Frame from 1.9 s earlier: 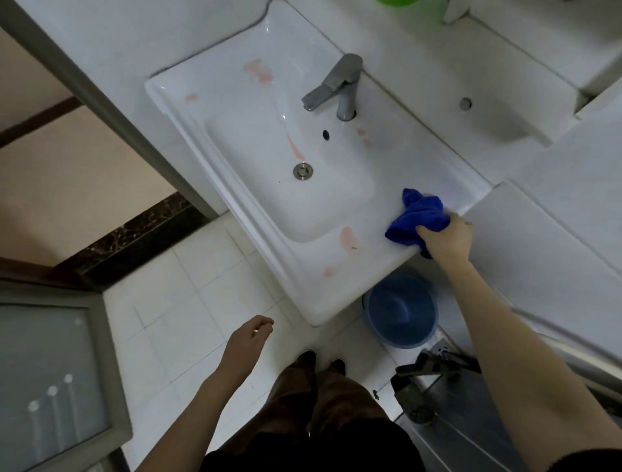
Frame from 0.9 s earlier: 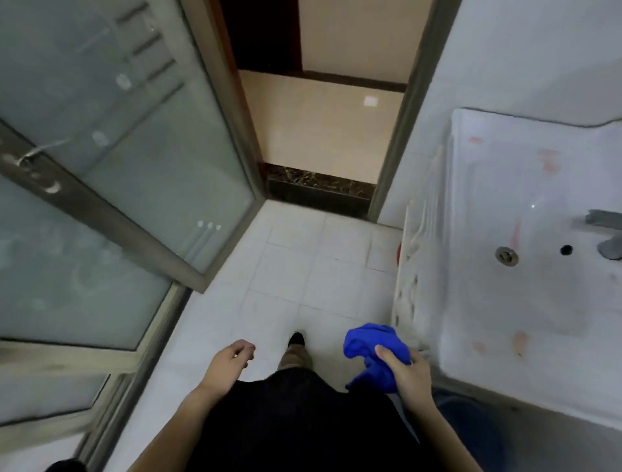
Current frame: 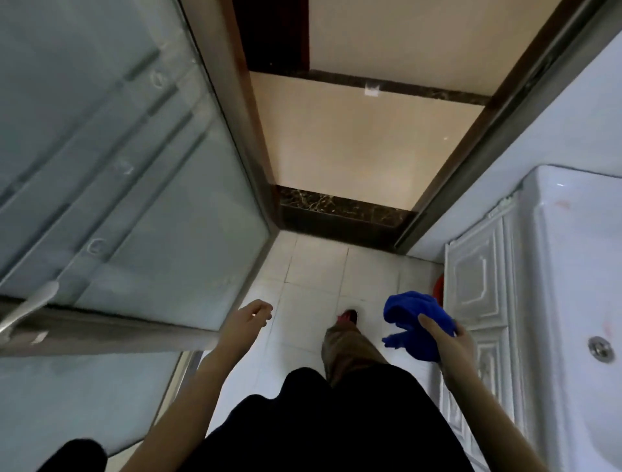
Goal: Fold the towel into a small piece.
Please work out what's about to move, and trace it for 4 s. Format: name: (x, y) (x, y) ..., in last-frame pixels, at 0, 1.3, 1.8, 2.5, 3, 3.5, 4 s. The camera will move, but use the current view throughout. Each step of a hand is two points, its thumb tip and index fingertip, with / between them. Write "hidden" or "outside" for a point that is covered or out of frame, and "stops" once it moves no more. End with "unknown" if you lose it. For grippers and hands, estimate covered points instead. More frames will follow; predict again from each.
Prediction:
blue towel: (416, 323) (497, 209) (562, 305) outside (596, 337) (597, 342) (599, 370)
left hand: (267, 310)/(275, 315) (449, 146)/(445, 152) (533, 224)/(530, 228) outside (584, 295)/(581, 298) (567, 285)/(574, 295) (570, 287)/(574, 296)
right hand: (420, 316)/(428, 315) (503, 207)/(507, 220) (570, 303)/(569, 320) outside (587, 336)/(602, 352) (592, 336)/(593, 335) outside

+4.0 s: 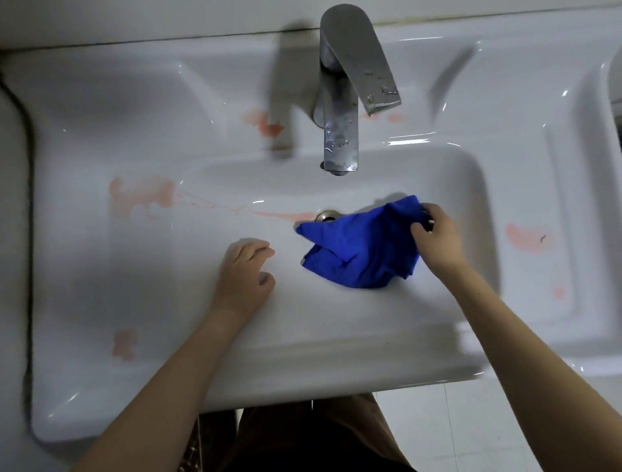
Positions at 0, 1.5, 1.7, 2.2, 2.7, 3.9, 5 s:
blue towel: (364, 243) (340, 266) (327, 262) (337, 239) (331, 236) (378, 229) (306, 241)
left hand: (261, 275)/(268, 257) (267, 232)/(263, 247) (270, 237)/(264, 245) (265, 212)/(262, 224) (295, 246)/(289, 220) (383, 215)/(368, 191) (287, 237)/(276, 235)
right hand: (420, 225)/(415, 210) (409, 245)/(395, 241) (374, 229)/(387, 236) (415, 209)/(408, 209) (370, 232)/(375, 206) (424, 232)/(429, 202) (367, 229)/(368, 201)

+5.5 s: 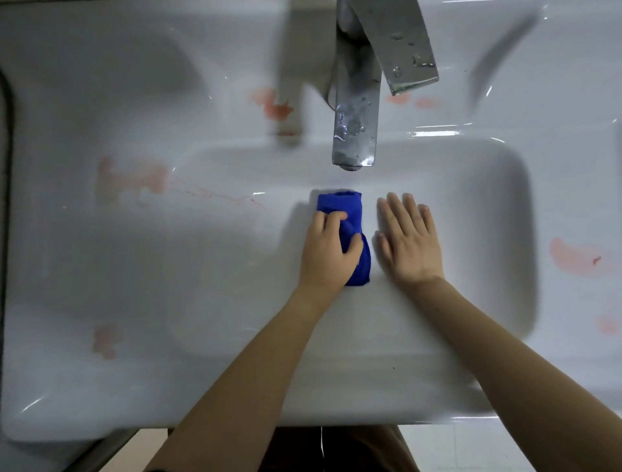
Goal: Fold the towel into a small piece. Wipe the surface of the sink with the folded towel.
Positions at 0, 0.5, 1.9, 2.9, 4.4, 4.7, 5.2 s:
blue towel: (343, 237) (343, 238) (207, 205) (103, 212) (73, 28) (101, 129) (123, 186)
left hand: (353, 237)/(343, 223) (340, 244)/(329, 222) (78, 337)/(94, 315) (48, 399)/(61, 411) (61, 397)/(80, 398) (56, 400)/(68, 388) (59, 411)/(73, 408)
right hand: (383, 231)/(386, 204) (383, 232)/(387, 204) (183, 196)/(215, 210) (90, 234)/(97, 195) (49, 44)/outside (79, 149)/(76, 105) (102, 204)/(113, 166)

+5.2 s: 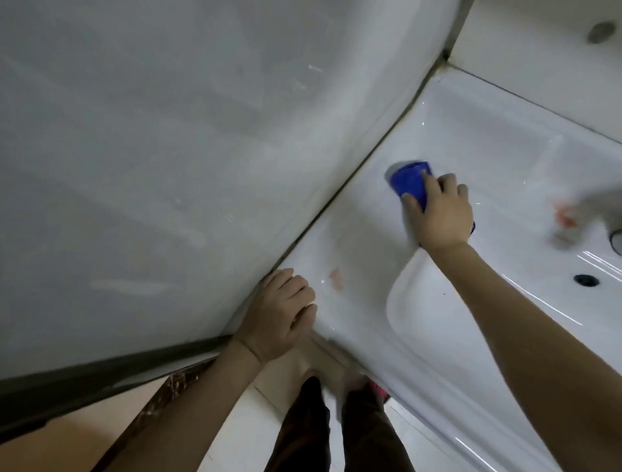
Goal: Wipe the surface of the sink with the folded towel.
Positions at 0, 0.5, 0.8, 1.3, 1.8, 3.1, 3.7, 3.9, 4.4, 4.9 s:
blue towel: (425, 195) (397, 218) (370, 288) (345, 284) (435, 156) (439, 396) (366, 287) (378, 243) (403, 362) (374, 338)
left hand: (309, 298)/(306, 302) (303, 319)/(309, 297) (301, 319)/(308, 296) (303, 319)/(310, 294) (319, 314)/(312, 305) (311, 310)/(309, 301) (312, 314)/(305, 299) (311, 313)/(306, 296) (310, 323)/(309, 307) (304, 310)/(311, 303)
right hand: (406, 196)/(425, 179) (382, 217)/(398, 196) (360, 298)/(363, 266) (333, 294)/(337, 259) (417, 148)/(436, 127) (417, 383)/(408, 363) (354, 287)/(362, 260) (361, 233)/(374, 211) (386, 353)/(385, 332) (347, 331)/(361, 312)

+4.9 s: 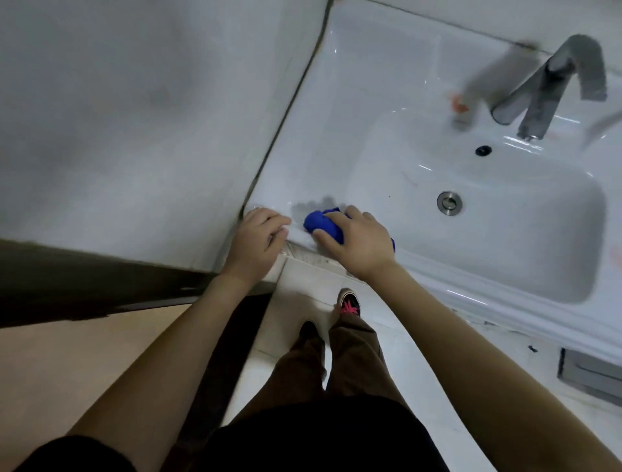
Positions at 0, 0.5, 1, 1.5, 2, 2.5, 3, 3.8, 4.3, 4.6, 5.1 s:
blue towel: (342, 231) (342, 228) (407, 253) (471, 277) (442, 268) (435, 265) (551, 307) (571, 314) outside (564, 317) (618, 337)
left hand: (281, 227)/(286, 222) (280, 228)/(288, 223) (283, 228)/(291, 225) (282, 228)/(291, 225) (360, 251)/(359, 242) (402, 274)/(396, 265) (397, 272)/(393, 266) (464, 281)/(452, 268) (513, 316)/(501, 304) stops
right hand: (320, 229)/(327, 217) (317, 225)/(329, 217) (384, 244)/(391, 234) (451, 269)/(459, 265) (421, 261)/(425, 253) (416, 259)/(421, 252) (529, 293)/(539, 287) (550, 300)/(557, 296) outside (547, 307)/(545, 306) (600, 324)/(594, 324)

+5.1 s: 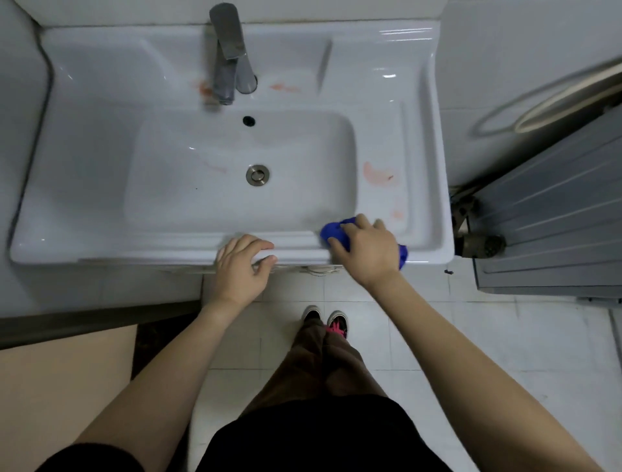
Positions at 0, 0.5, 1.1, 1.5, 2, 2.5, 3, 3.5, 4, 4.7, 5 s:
blue towel: (358, 241) (429, 241) (432, 212) (432, 214) (426, 173) (427, 197) (424, 132) (421, 136) (424, 157) (372, 53) (412, 42)
left hand: (271, 256)/(271, 250) (272, 255)/(271, 250) (276, 249)/(271, 251) (278, 248)/(272, 250) (277, 248)/(270, 250) (384, 240)/(367, 236) (405, 253)/(385, 251) (403, 251)/(387, 250) (398, 241)/(381, 245) (376, 238)/(365, 246) (377, 237)/(366, 248)
right hand: (334, 236)/(345, 237) (409, 240)/(421, 234) (421, 221)/(422, 211) (421, 223)/(425, 217) (416, 182)/(421, 171) (418, 209)/(420, 194) (415, 138)/(417, 131) (413, 144)/(415, 136) (421, 163)/(414, 152) (362, 70)/(349, 54) (398, 59)/(388, 41)

